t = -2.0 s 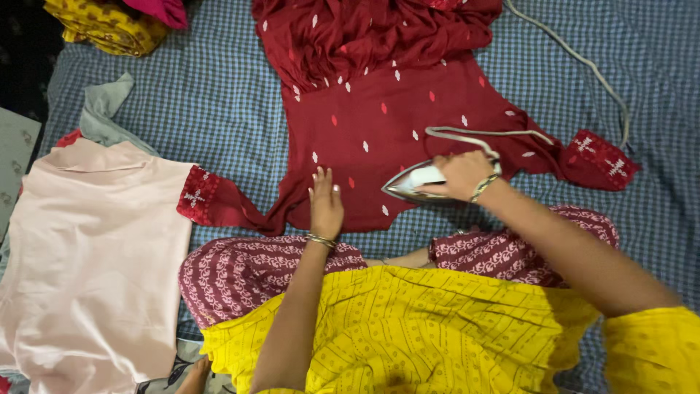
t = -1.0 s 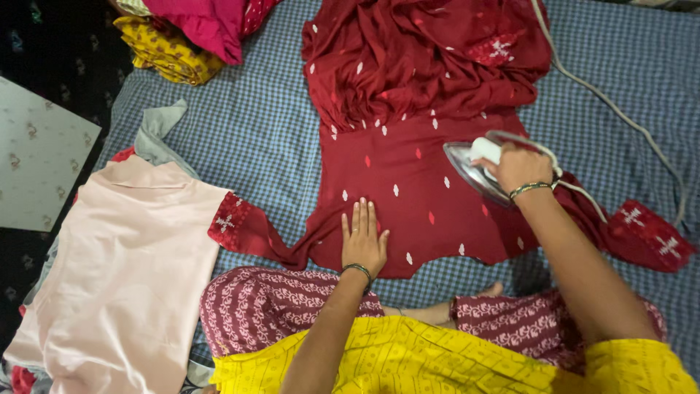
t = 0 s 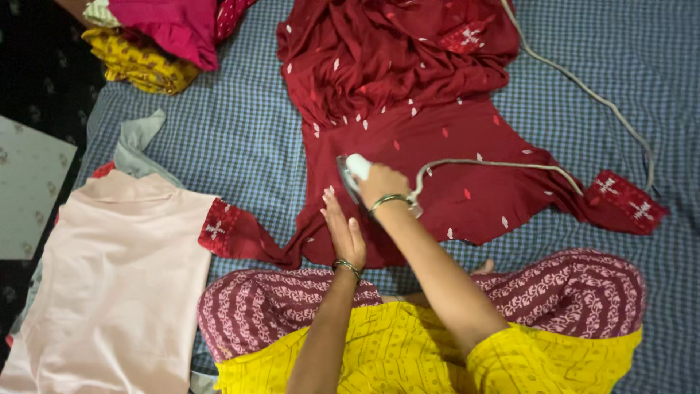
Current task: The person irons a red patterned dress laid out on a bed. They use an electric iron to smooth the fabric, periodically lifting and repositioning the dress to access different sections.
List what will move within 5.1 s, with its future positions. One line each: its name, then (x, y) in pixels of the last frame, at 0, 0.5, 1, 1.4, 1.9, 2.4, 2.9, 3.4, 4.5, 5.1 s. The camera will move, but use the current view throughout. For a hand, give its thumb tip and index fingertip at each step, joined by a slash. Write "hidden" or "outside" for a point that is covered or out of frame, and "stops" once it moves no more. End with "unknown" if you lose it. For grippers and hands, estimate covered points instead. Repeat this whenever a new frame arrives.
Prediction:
white and silver electric iron: (363, 184) (395, 168) (492, 134) (472, 172) (470, 231) (475, 183) (471, 172) (416, 238) (525, 141) (648, 140)
left hand: (354, 217)/(330, 193) (378, 212)/(362, 186) (380, 213)/(373, 188) (382, 215)/(377, 189) (380, 216)/(375, 191) (382, 216)/(377, 190) (376, 213)/(369, 190) (318, 209)/(335, 186) (387, 220)/(381, 193) (384, 220)/(378, 193)
right hand: (354, 177)/(373, 179) (385, 160)/(410, 160) (485, 116)/(511, 126) (466, 170)/(490, 169) (469, 241)/(482, 220) (466, 182)/(498, 170) (458, 163)/(485, 165) (410, 240)/(433, 229) (517, 127)/(546, 140) (644, 122)/(679, 139)

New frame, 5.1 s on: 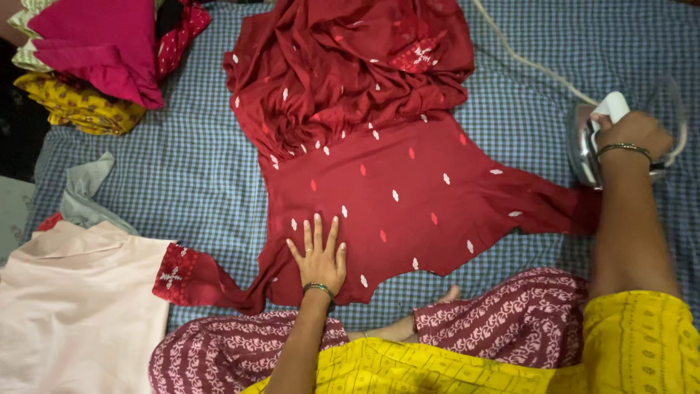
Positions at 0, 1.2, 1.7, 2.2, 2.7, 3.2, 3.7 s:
white and silver electric iron: (602, 137) (608, 120) (600, 124) (589, 123) (575, 130) (549, 154) (549, 154)
left hand: (343, 246)/(335, 219) (350, 243)/(341, 217) (350, 243)/(341, 216) (348, 245)/(340, 218) (347, 245)/(338, 218) (306, 239)/(283, 219) (278, 221)/(278, 223)
right hand: (596, 119)/(633, 133) (554, 145)/(577, 135) (553, 147)/(566, 139) (550, 145)/(569, 136) (552, 147)/(586, 132) (497, 172)/(519, 163) (477, 175)/(482, 169)

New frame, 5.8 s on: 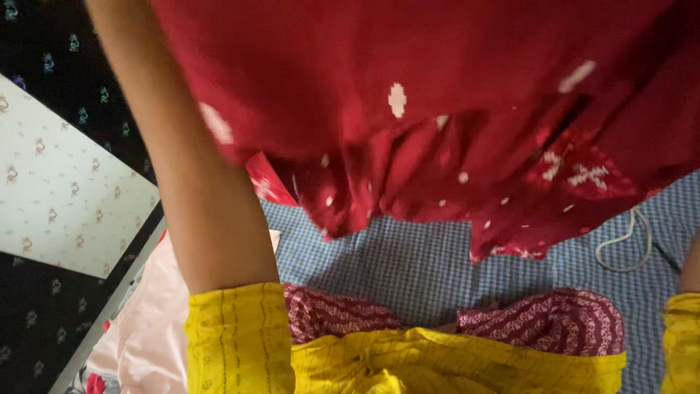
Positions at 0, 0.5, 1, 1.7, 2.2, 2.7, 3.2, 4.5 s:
white and silver electric iron: (586, 182) (586, 182) (586, 182) (586, 182) (586, 182) (531, 204) (557, 197) (472, 195)
red patterned dress: hidden hidden hidden (402, 233) (399, 266) (394, 263) stops

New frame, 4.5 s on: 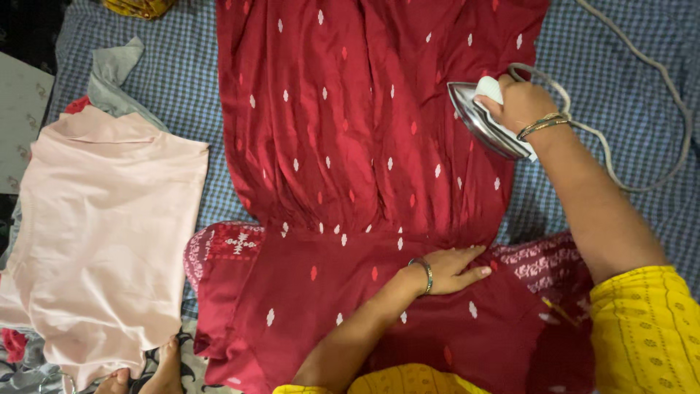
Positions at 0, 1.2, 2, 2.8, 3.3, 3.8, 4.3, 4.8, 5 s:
white and silver electric iron: (492, 118) (436, 252) (455, 119) (476, 71) (458, 102) (405, 168) (490, 85) (544, 59) (544, 53)
red patterned dress: (372, 197) (372, 197) (372, 197) (372, 197) (372, 197) (372, 197) (372, 197) (369, 151) (363, 156)
left hand: (487, 272)/(480, 244) (465, 272)/(467, 248) (462, 272)/(460, 243) (463, 263)/(466, 235) (457, 272)/(455, 246) (396, 275)/(381, 253) (394, 200)/(390, 204) (411, 38)/(395, 26) (406, 33)/(402, 26)
right hand: (477, 101)/(501, 88) (428, 200)/(446, 180) (453, 111)/(474, 103) (470, 87)/(499, 75) (468, 115)/(491, 99) (414, 170)/(438, 155) (489, 70)/(519, 66) (529, 87)/(558, 95) (525, 89)/(555, 96)

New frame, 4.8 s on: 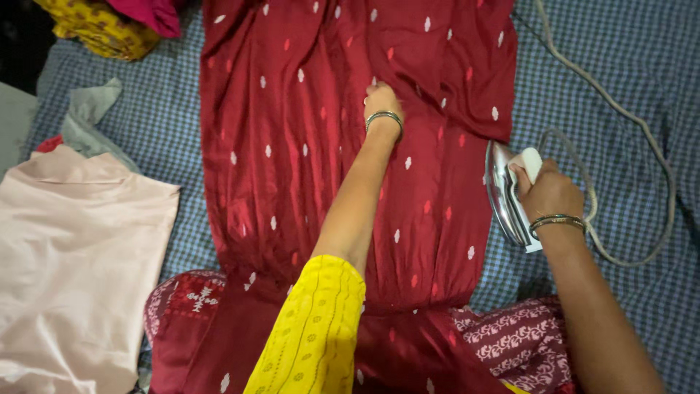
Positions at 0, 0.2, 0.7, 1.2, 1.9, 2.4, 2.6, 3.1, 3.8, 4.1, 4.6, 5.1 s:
white and silver electric iron: (516, 195) (514, 194) (514, 199) (436, 232) (400, 183) (400, 270) (396, 285) (390, 286) (377, 262) (363, 237) (354, 241) (347, 264)
red patterned dress: (350, 208) (344, 213) (349, 234) (355, 257) (355, 257) (355, 257) (355, 257) (355, 257) (336, 270) (330, 271) (318, 281) (317, 288)
left hand: (399, 100)/(384, 87) (394, 94)/(391, 86) (426, 119)/(429, 107) (382, 372)/(399, 334) (397, 356)/(390, 319) (395, 332)/(382, 307) (399, 347)/(386, 314) (397, 353)/(386, 323) (378, 346)/(368, 327) (356, 340)/(347, 322) (337, 329)/(339, 319) (323, 311)/(327, 311)
right hand: (514, 168)/(544, 177) (511, 169)/(541, 179) (510, 175)/(541, 179) (440, 237)/(454, 216) (387, 173)/(417, 162) (390, 270)/(405, 248) (389, 293)/(397, 265) (386, 297)/(395, 270) (368, 239)/(393, 232) (356, 219)/(376, 218) (347, 223)/(369, 221) (341, 239)/(363, 238)

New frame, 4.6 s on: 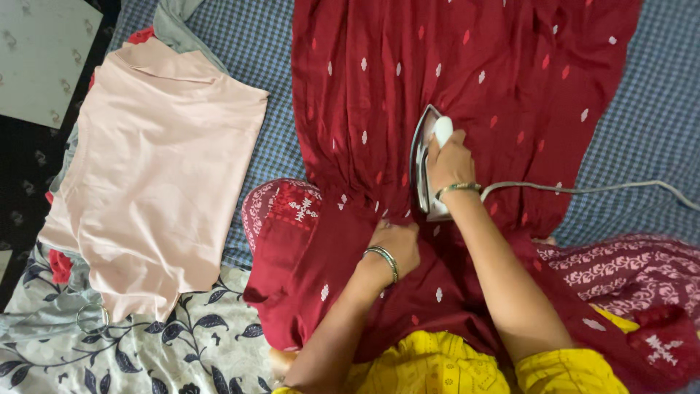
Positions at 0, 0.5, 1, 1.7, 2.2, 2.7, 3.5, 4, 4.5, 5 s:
white and silver electric iron: (435, 162) (428, 183) (466, 168) (478, 212) (526, 132) (518, 192) (575, 65) (482, 170) (529, 76) (469, 157)
red patterned dress: (421, 181) (436, 176) (431, 178) (455, 154) stops
left hand: (408, 245)/(409, 238) (399, 226)/(402, 227) (404, 230)/(404, 230) (450, 270)/(455, 249) (490, 270)/(497, 244) (497, 269)/(510, 239) (501, 259)/(518, 238) (505, 263)/(524, 239) (507, 263)/(525, 239) (508, 264)/(518, 237)
right hand: (434, 141)/(453, 144) (427, 156)/(446, 160) (467, 146)/(492, 144) (479, 227)/(482, 201) (520, 120)/(548, 110) (515, 193)/(528, 174) (569, 52)/(596, 41) (481, 171)/(496, 147) (517, 53)/(549, 49) (470, 130)/(491, 132)

